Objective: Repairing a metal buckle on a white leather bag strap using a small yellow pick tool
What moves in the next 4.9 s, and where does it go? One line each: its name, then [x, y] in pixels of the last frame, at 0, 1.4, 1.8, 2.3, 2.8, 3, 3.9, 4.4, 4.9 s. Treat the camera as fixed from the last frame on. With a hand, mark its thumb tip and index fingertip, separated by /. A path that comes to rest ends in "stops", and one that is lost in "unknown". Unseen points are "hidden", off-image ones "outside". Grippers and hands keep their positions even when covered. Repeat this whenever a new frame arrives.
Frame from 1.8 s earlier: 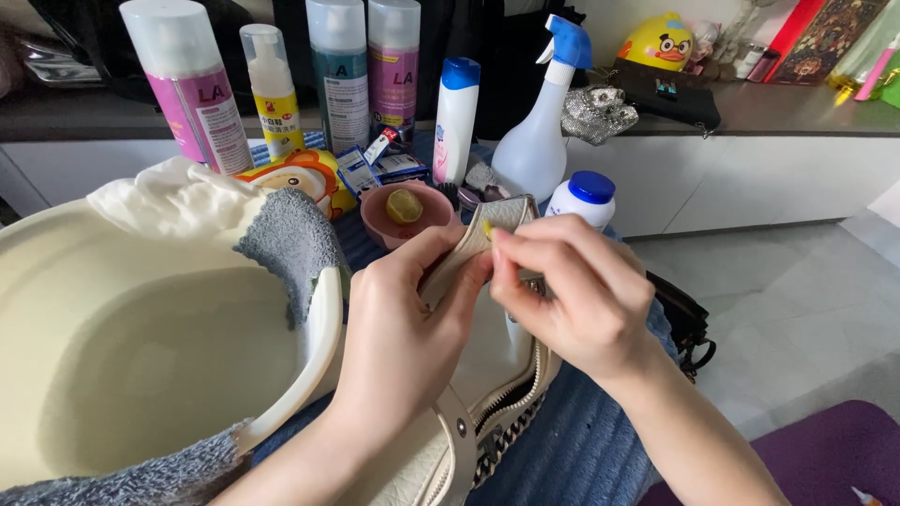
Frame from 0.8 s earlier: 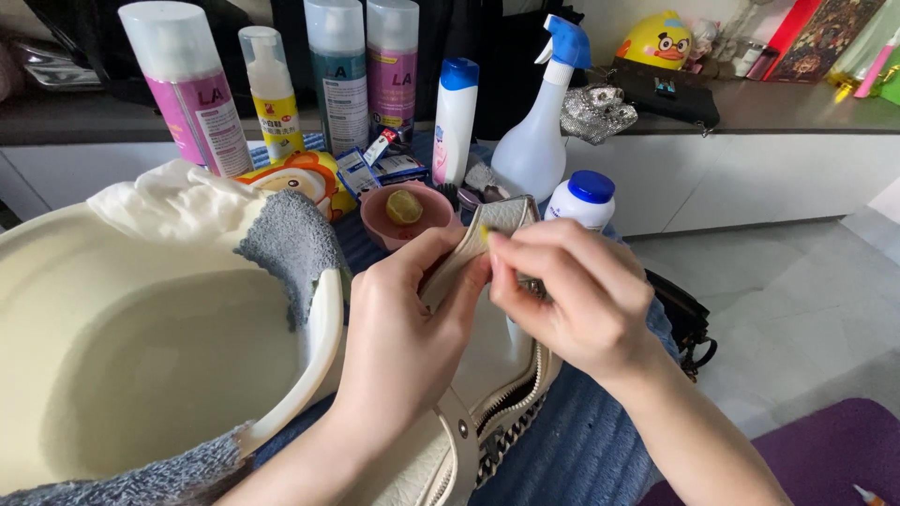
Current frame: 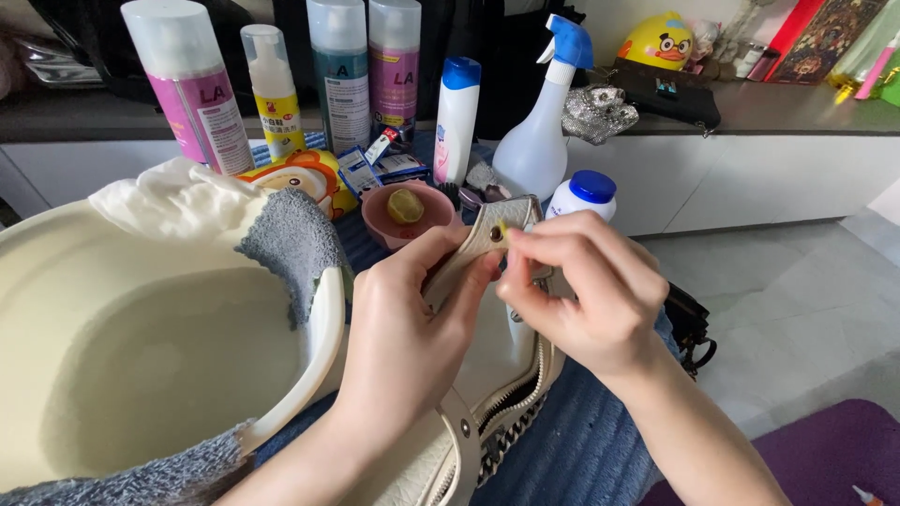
small yellow pick tool: [503, 232] [507, 233] [527, 215] [516, 204] [509, 242] [498, 243] stops
left hand: [489, 258]/[477, 280] [497, 275]/[469, 253] [500, 274]/[459, 235] [490, 258]/[480, 293] [483, 249]/[481, 295] [477, 246]/[475, 297] stops
right hand: [513, 235]/[519, 245] [526, 235]/[522, 233] [545, 219]/[542, 216] [535, 211]/[530, 203] [529, 244]/[531, 242] [512, 248]/[516, 243] [510, 245]/[509, 238] [522, 249]/[509, 245] [518, 243]/[510, 237]

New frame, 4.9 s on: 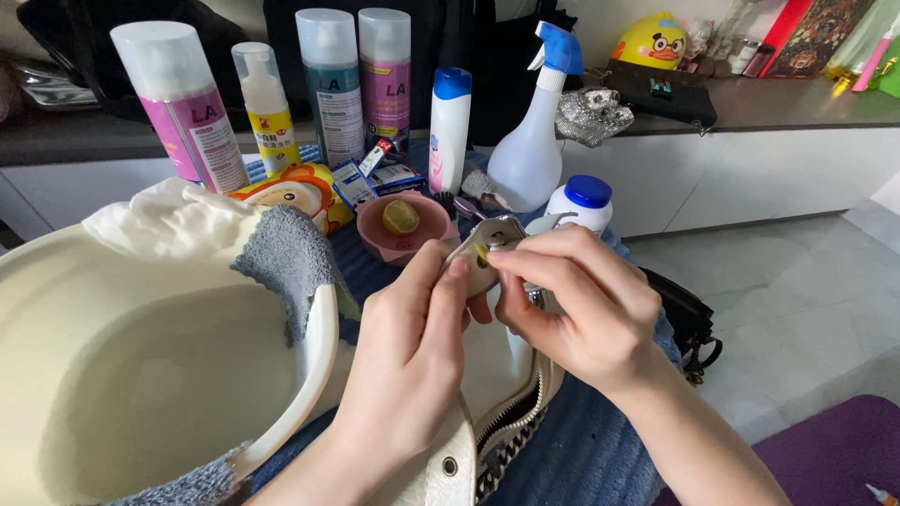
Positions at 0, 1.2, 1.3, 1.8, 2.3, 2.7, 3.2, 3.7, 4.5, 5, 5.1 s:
small yellow pick tool: [481, 253] [476, 258] [481, 270] [492, 267] [476, 265] [481, 269] [492, 273] [480, 282] [496, 271] [490, 279] [497, 273]
right hand: [507, 256]/[498, 251] [503, 265]/[492, 257] [512, 266]/[497, 266] [518, 258]/[505, 255] [510, 265]/[491, 262] [514, 269]/[497, 268] [526, 266]/[507, 265] [518, 271]/[495, 270] [522, 258]/[504, 253] [521, 268]/[501, 265] [527, 257]/[506, 254]

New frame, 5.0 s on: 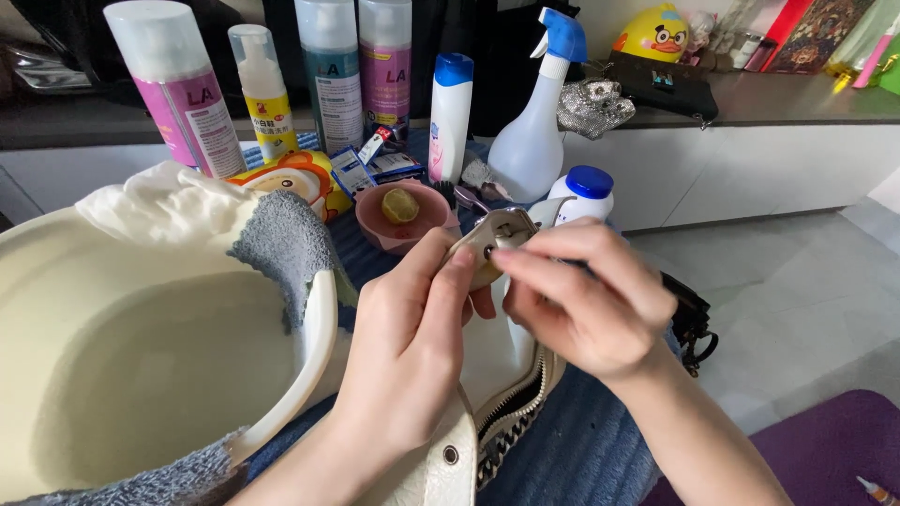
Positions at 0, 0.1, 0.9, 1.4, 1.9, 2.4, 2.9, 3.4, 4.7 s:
white leather bag with buckled strap: [491, 367] [491, 366] [487, 362] [479, 358] [468, 363] [468, 371] [470, 376] [482, 395] [475, 390]
small yellow pick tool: [492, 264] [499, 258] [545, 206] [523, 201] [521, 197] [509, 216] [530, 200] [547, 196] [519, 253]
left hand: [463, 249]/[472, 310] [463, 252]/[475, 312] [478, 247]/[434, 306] [457, 230]/[446, 311] [409, 273]/[454, 196] [471, 268]/[451, 212] [392, 196]/[443, 210] [537, 297]/[501, 332] [504, 271]/[472, 321]
right hand: [523, 253]/[503, 250] [529, 243]/[508, 239] [560, 202]/[541, 199] [535, 209]/[523, 200] [527, 207]/[513, 202] [519, 223]/[501, 219] [536, 207]/[523, 204] [554, 202]/[542, 199] [541, 254]/[540, 247]

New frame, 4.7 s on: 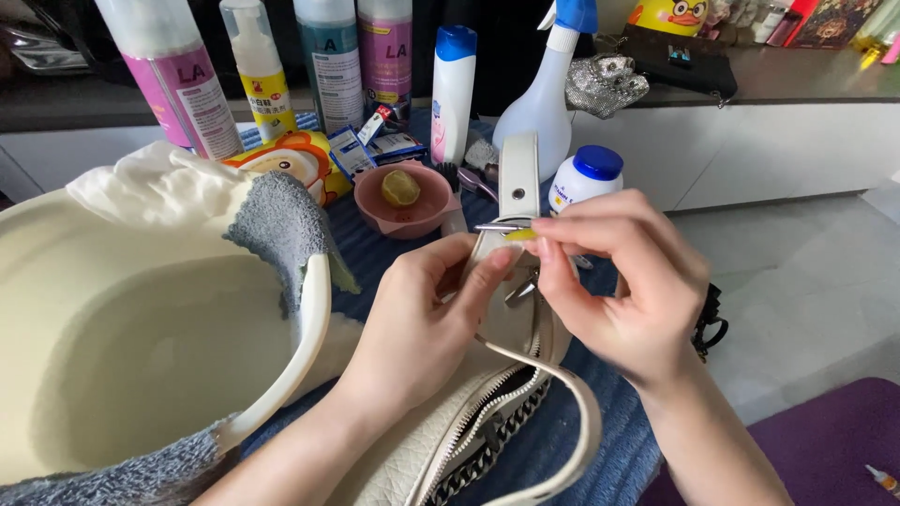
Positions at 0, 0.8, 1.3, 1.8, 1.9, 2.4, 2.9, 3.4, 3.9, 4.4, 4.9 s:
white leather bag with buckled strap: [475, 377] [510, 387] [528, 386] [531, 390] [529, 390] [528, 389] [518, 383] [512, 380] [508, 382] [512, 390] [512, 394]
small yellow pick tool: [522, 233] [593, 273] [572, 289] [564, 291] [573, 291] [569, 289] [635, 297] [559, 282] [563, 277] [569, 271] [557, 277]
left hand: [506, 253]/[472, 305] [551, 310]/[551, 311] [550, 322]/[557, 308] [552, 324]/[558, 311] [554, 324]/[560, 311] [552, 321]/[560, 310] [545, 297]/[526, 314] [544, 300]/[544, 303] [535, 293]/[531, 304] [546, 307]/[545, 305] [547, 314]/[552, 304]
right hand: [545, 235]/[545, 227] [616, 272]/[621, 272] [604, 300]/[585, 283] [602, 303]/[581, 284] [609, 304]/[587, 287] [603, 297]/[586, 279] [662, 298]/[660, 290] [575, 295]/[573, 283] [571, 281]/[554, 267] [603, 270]/[591, 263] [596, 285]/[574, 270]

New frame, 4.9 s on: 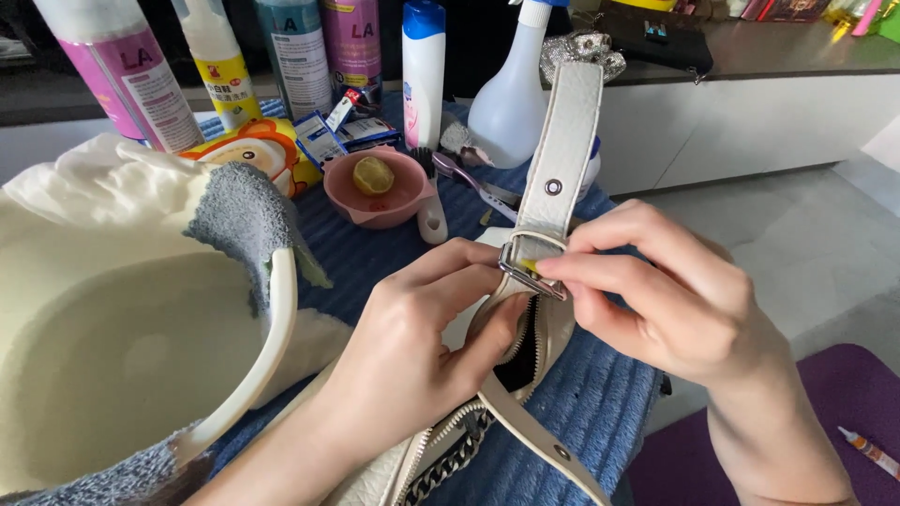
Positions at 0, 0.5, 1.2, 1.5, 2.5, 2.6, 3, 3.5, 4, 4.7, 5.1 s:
white leather bag with buckled strap: [487, 388] [487, 387] [482, 375] [469, 375] [451, 357] [447, 357] [440, 357] [440, 358] [438, 360] stops
small yellow pick tool: [530, 264] [533, 266] [562, 260] [554, 251] [482, 218] [473, 242] [462, 262] hidden hidden [455, 233] [460, 233]
left hand: [521, 304]/[526, 292] [520, 299]/[507, 307] [499, 295]/[503, 271] [500, 295]/[525, 238] [437, 245]/[431, 259] [460, 239]/[451, 234] [439, 237]/[416, 258] [438, 226]/[418, 254] [435, 230]/[425, 248] [438, 230]/[449, 228] [440, 224]/[451, 227]
right hand: [570, 271]/[548, 256] [571, 276]/[555, 263] [593, 258]/[574, 247] [578, 246]/[563, 241] [509, 238]/[500, 226] [492, 254]/[493, 243] [472, 263]/[485, 259] [469, 220]/[480, 237] [447, 236]/[469, 246] [465, 227]/[481, 239] [465, 228]/[488, 240]

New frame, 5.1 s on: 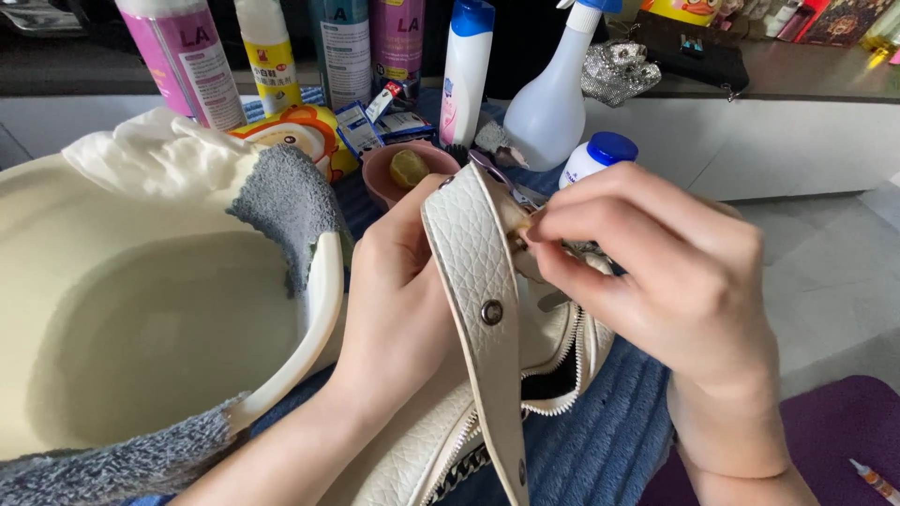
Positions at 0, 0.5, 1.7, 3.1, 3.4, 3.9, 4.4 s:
small yellow pick tool: [523, 229] [514, 235] [554, 223] hidden hidden [571, 178] [546, 198]
left hand: [500, 219]/[510, 223] [499, 219]/[501, 227] [485, 219]/[479, 244] [493, 226]/[499, 229] [494, 225]/[503, 228] [482, 245]/[529, 219] [539, 251]/[507, 249]
right hand: [530, 224]/[552, 238] [517, 237]/[541, 242] [554, 210]/[582, 237] [527, 255]/[546, 269] [528, 247]/[538, 262] [578, 177]/[585, 169] [547, 212]/[548, 194]

